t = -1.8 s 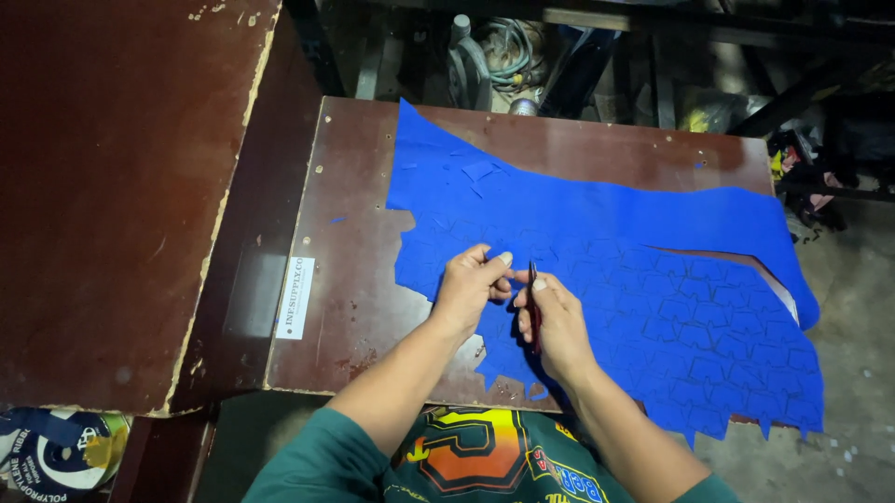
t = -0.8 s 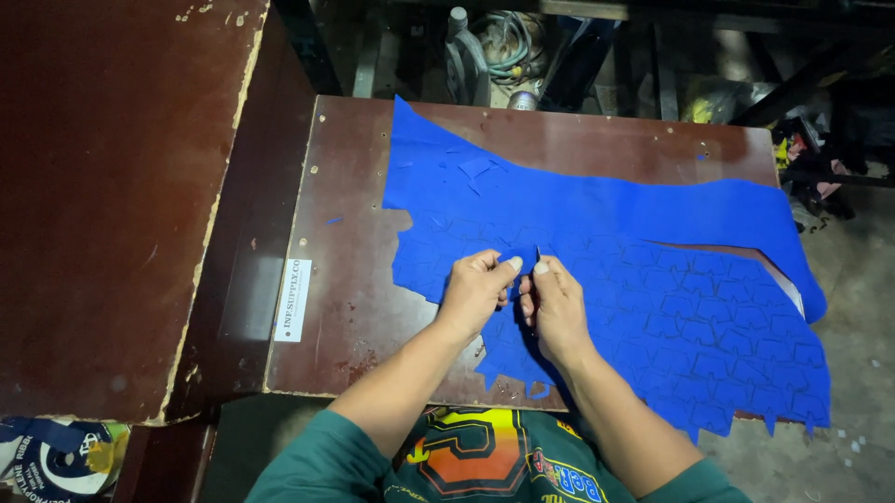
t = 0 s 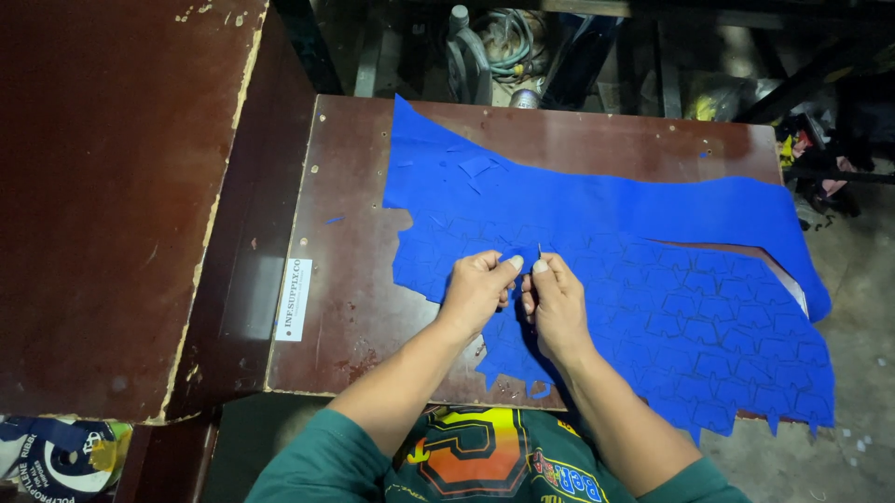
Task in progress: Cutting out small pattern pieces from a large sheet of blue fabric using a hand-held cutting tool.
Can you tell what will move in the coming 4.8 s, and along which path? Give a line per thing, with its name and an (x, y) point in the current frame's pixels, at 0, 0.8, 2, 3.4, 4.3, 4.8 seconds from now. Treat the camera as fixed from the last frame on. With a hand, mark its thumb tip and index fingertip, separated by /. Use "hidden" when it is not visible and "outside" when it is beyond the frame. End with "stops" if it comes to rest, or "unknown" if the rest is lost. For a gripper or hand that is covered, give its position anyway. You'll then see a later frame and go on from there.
red and black thread snips: (538, 274) (556, 269) (534, 300) stops
small blue fabric piece: (527, 258) (527, 269) (522, 272) (525, 275) stops
left hand: (518, 264)/(515, 283) (521, 268)/(513, 277) (518, 268)/(513, 273) (513, 275)/(515, 282) stops
right hand: (539, 262)/(523, 265) (532, 270)/(540, 262) (536, 289)/(514, 294) (538, 289)/(516, 297) (538, 289)/(518, 302) (541, 289)/(520, 303)

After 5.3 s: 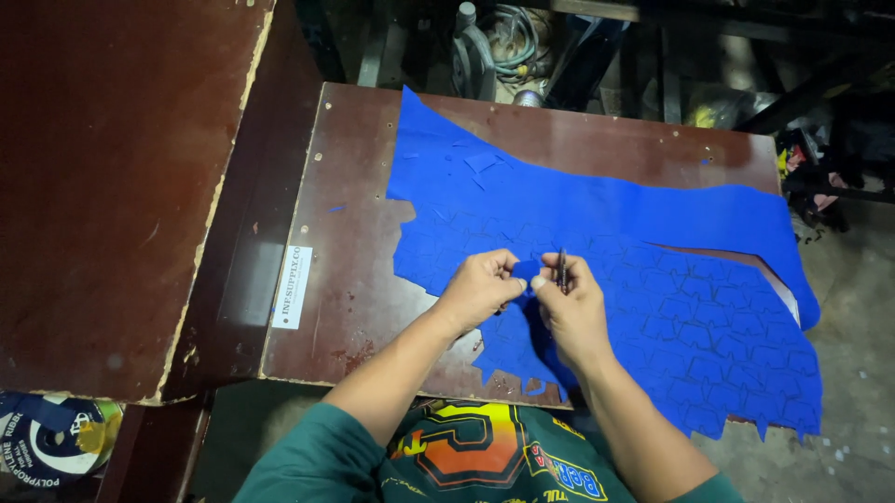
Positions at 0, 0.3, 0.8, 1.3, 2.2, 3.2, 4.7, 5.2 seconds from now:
red and black thread snips: (561, 277) (556, 275) (549, 309) (528, 297) (526, 295) (526, 295) (539, 294) (535, 295)
left hand: (519, 287)/(522, 281) (524, 276)/(520, 272) (517, 267)/(518, 263) (513, 261)/(513, 264) (516, 263)/(515, 268) (514, 259)/(516, 264) (512, 268)/(514, 270) (516, 272)/(515, 270)
right hand: (535, 280)/(545, 262) (531, 278)/(543, 264) (549, 296)/(526, 288) (528, 294)/(511, 302) (526, 289)/(513, 299) (528, 291)/(513, 295) (537, 283)/(518, 287) (535, 290)/(520, 296)

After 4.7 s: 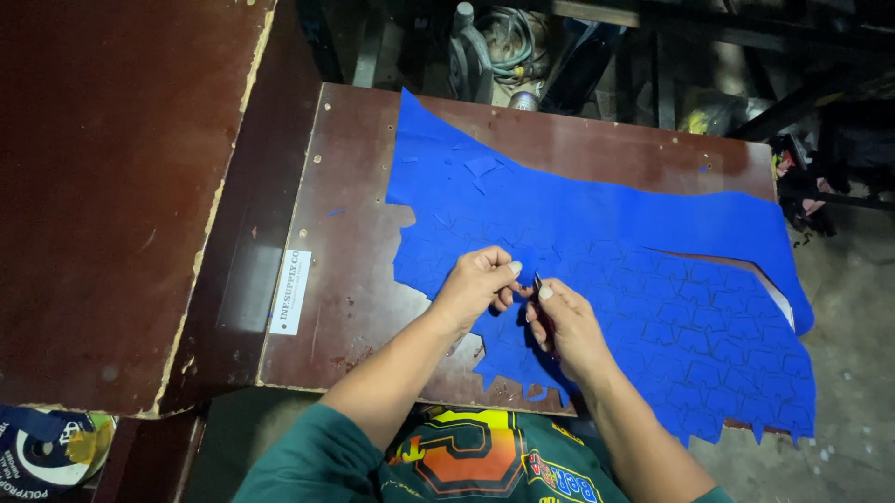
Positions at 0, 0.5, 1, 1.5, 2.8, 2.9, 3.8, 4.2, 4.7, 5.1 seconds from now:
right hand: (540, 289)/(520, 293) (537, 296)/(522, 301) (539, 297)/(525, 304) (538, 297)/(526, 305) (535, 296)/(536, 289) (532, 297)/(539, 287) (538, 297)/(520, 289) stops

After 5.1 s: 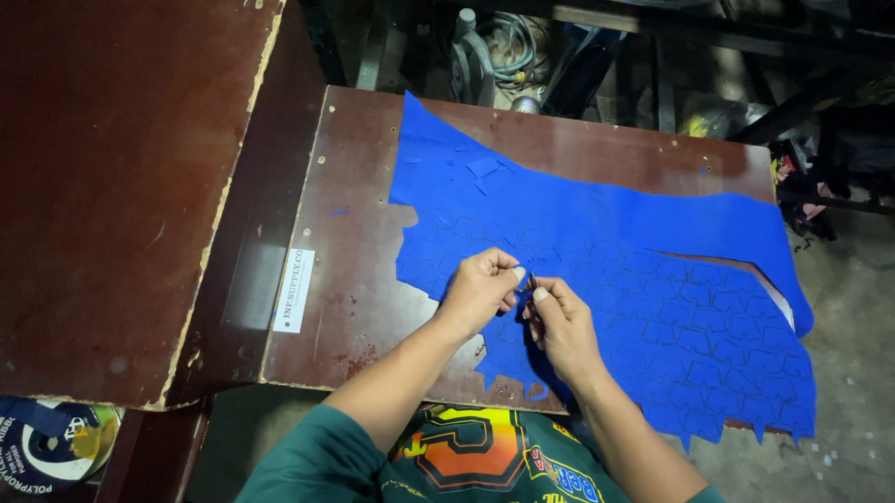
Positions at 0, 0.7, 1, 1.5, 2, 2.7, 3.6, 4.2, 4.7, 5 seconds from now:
red and black thread snips: (534, 298) (533, 294) (533, 293) (534, 292) (574, 278) (565, 295) (541, 305) stops
right hand: (540, 293)/(523, 290) (540, 290)/(525, 288) (539, 291)/(525, 288) (540, 288)/(527, 287) (551, 280)/(559, 260) (570, 276)/(554, 263) (543, 299)/(527, 305) stops

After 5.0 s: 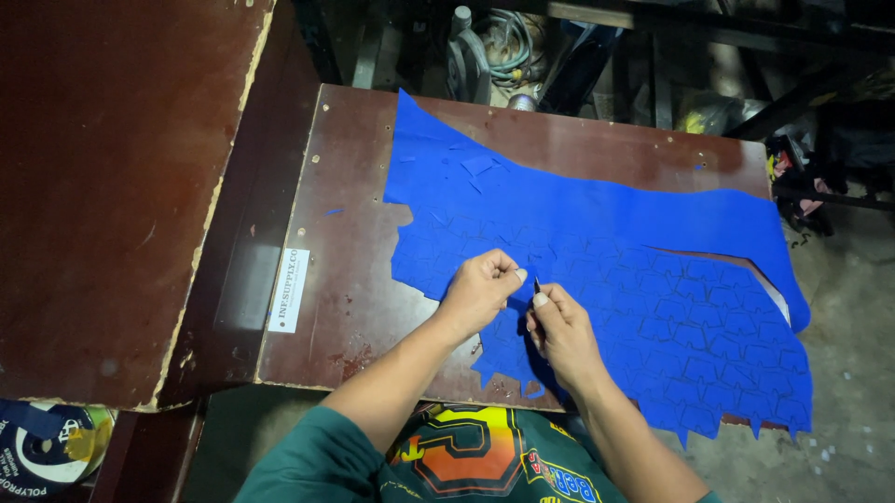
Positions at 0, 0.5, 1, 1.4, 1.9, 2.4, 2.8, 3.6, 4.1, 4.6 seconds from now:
red and black thread snips: (538, 302) (538, 298) (538, 296) (541, 296) (551, 303) (561, 287) (554, 284) (553, 287) (557, 279) (566, 271)
small blue fabric piece: (527, 282) (528, 286) (528, 287) (528, 287) (519, 287) (495, 275) (496, 277) (439, 228) (320, 254) (314, 263)
left hand: (519, 278)/(520, 282) (522, 281)/(521, 283) (523, 283)/(523, 287) (523, 282)/(521, 286) (514, 281)/(519, 257) (491, 266)/(501, 246) (489, 274)/(498, 256) (426, 238)/(437, 226) (305, 264)/(306, 259) (388, 270)/(380, 250)
right hand: (538, 298)/(522, 302) (539, 294)/(525, 302) (540, 292)/(525, 299) (541, 290)/(526, 296) (558, 279)/(537, 274) (566, 267)/(547, 262) (553, 274)/(537, 268) (555, 281)/(542, 270) (558, 277)/(544, 270) (566, 262)/(552, 257)

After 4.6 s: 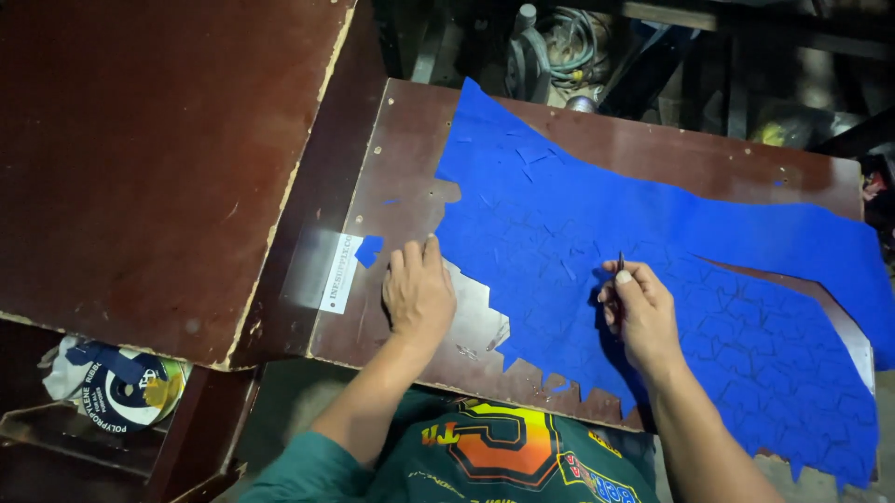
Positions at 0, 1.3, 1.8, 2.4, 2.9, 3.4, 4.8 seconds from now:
large blue fabric sheet: (649, 265) (650, 261) (658, 257) (659, 250) (654, 248) (658, 246) (690, 237)
red and black thread snips: (620, 282) (611, 269) (608, 269) (604, 275) (596, 276) (596, 272) (601, 353)
left hand: (438, 264)/(433, 244) (526, 314)/(498, 302) (531, 311)/(511, 300) (556, 308)/(536, 333) (552, 326)/(531, 324) (555, 320)/(540, 337) (594, 307)/(562, 312)
right hand: (621, 273)/(606, 266) (617, 266)/(600, 257) (615, 271)/(596, 260) (612, 269)/(590, 262) (602, 277)/(585, 267) (595, 275)/(582, 262) (603, 346)/(585, 352)

